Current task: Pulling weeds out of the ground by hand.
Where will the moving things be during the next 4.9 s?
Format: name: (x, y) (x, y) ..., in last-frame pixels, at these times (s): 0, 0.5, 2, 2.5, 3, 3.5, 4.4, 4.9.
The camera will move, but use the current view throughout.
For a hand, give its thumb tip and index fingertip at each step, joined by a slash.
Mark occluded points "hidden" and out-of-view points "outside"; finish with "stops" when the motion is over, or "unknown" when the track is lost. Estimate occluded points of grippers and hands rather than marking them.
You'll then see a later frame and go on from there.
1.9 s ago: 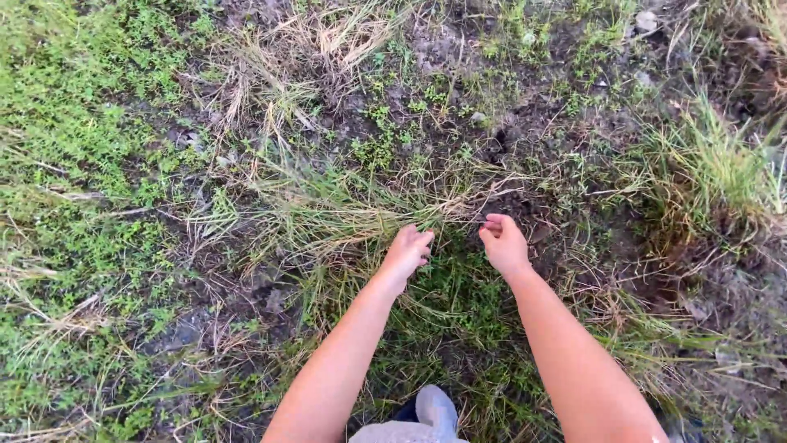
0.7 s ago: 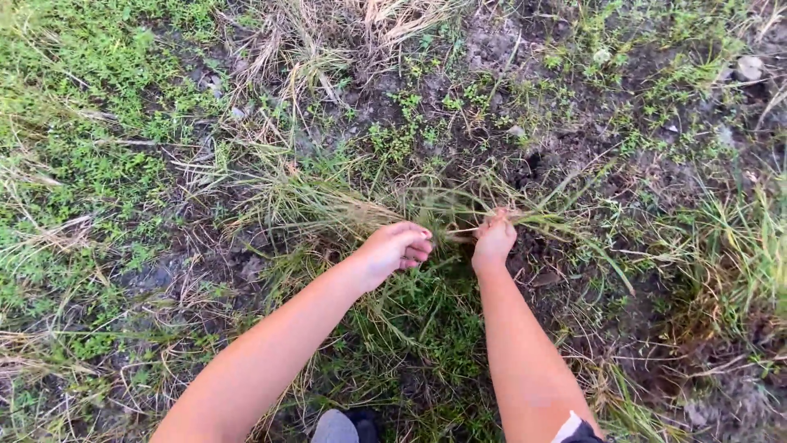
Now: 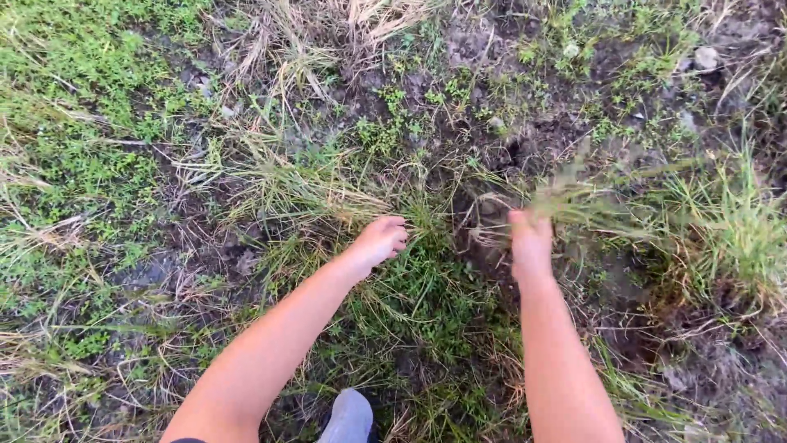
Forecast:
bunch of long green grass weeds: (322, 197) (322, 197) (321, 200) (380, 159) (354, 165) (346, 170) (337, 167) (220, 174)
bunch of grass weeds with muddy roots: (553, 209) (408, 220) (569, 218) (541, 223) (539, 226) (530, 220) (516, 198) (465, 174)
left hand: (405, 234)/(403, 221) (391, 243)/(392, 229) (391, 203)/(385, 207) (411, 179)/(382, 172) (383, 180)/(393, 202) (374, 187)/(386, 208) (370, 186)/(384, 211) (252, 167)/(274, 193)
right hand: (517, 213)/(527, 204) (435, 235)/(437, 213) (551, 231)/(544, 236) (523, 241)/(517, 248) (525, 241)/(517, 244) (515, 237)/(509, 238) (506, 218)/(501, 226) (452, 202)/(453, 196)

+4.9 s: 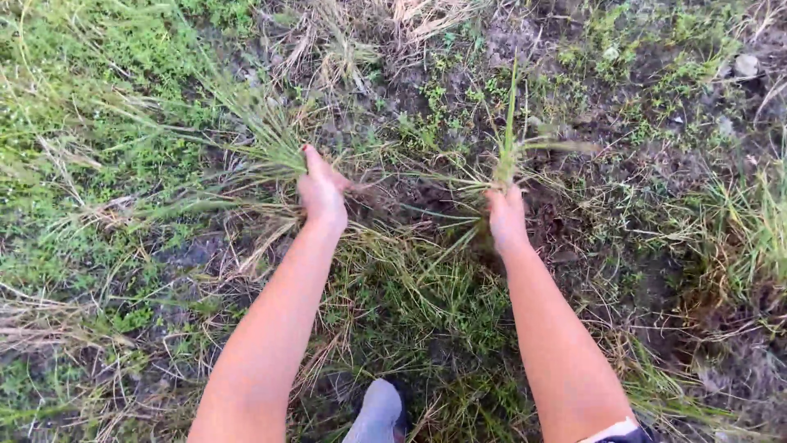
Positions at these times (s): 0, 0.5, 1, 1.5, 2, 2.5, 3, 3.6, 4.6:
bunch of long green grass weeds: (280, 150) (228, 149) (276, 155) (335, 161) (317, 166) (365, 130) (384, 112) (353, 129) (338, 137)
bunch of grass weeds with muddy roots: (505, 166) (381, 238) (528, 197) (570, 167) (417, 172) (481, 159) (570, 226) (572, 232) (554, 228)
left hand: (305, 148)/(324, 174) (261, 144)/(283, 175) (307, 159)/(320, 186) (363, 166)/(382, 177) (364, 176)/(356, 171) (400, 155)/(375, 147) (395, 136)/(392, 134) (371, 154)/(371, 156) (359, 161)/(325, 153)
right hand: (491, 193)/(491, 188) (413, 235)/(407, 219) (507, 216)/(504, 220) (545, 185)/(551, 184) (439, 184)/(447, 155) (486, 185)/(482, 182) (538, 229)/(529, 235) (541, 239)/(532, 246) (521, 235)/(516, 240)

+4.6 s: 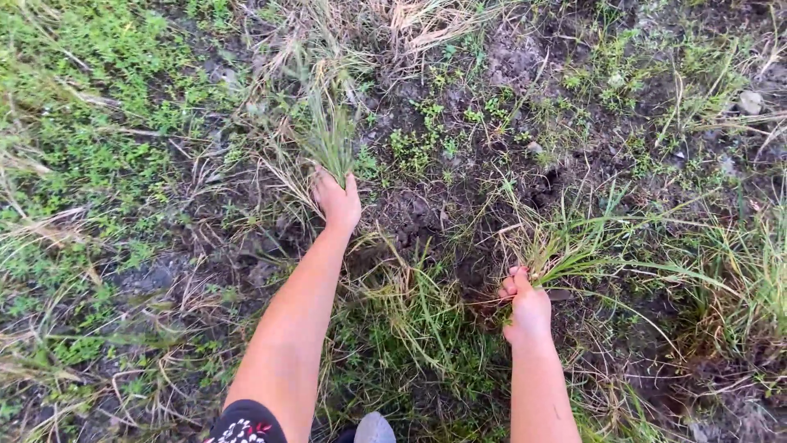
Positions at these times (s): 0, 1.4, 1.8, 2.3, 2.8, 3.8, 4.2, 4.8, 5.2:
bunch of long green grass weeds: (330, 148) (302, 183) (272, 172) (277, 171) (314, 172) (358, 177) (379, 151) (691, 235) outside
bunch of grass weeds with muddy roots: (556, 262) (554, 249) (443, 259) (391, 286) (453, 253) (492, 279) (605, 285) outside outside
left hand: (351, 174)/(315, 164) (316, 211)/(320, 214) (291, 195)/(295, 205) (304, 192)/(311, 201) (335, 199)/(340, 199) (372, 208)/(376, 207) (393, 182)/(398, 186) (669, 289)/(653, 300) outside
right hand: (521, 267)/(515, 272) (531, 264)/(522, 266) (443, 303)/(453, 250) (417, 269)/(419, 261) (433, 260)/(431, 272) (462, 285)/(458, 284) (570, 276)/(557, 269) outside outside

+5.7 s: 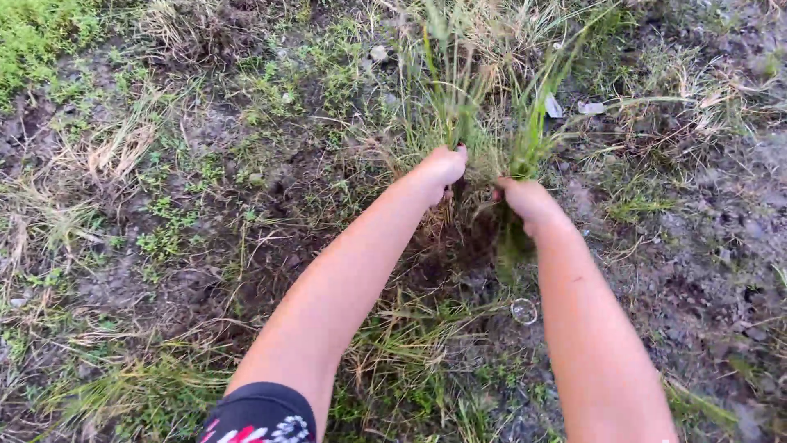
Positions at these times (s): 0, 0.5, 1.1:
bunch of long green grass weeds: (454, 117) (445, 133) (445, 133)
bunch of grass weeds with muddy roots: (526, 154) (468, 152) (476, 151)
left hand: (463, 147)/(456, 157) (451, 138)/(473, 138) (343, 222)/(355, 222)
right hand: (497, 182)/(495, 196) (476, 182)/(483, 166) (463, 188)/(489, 172)

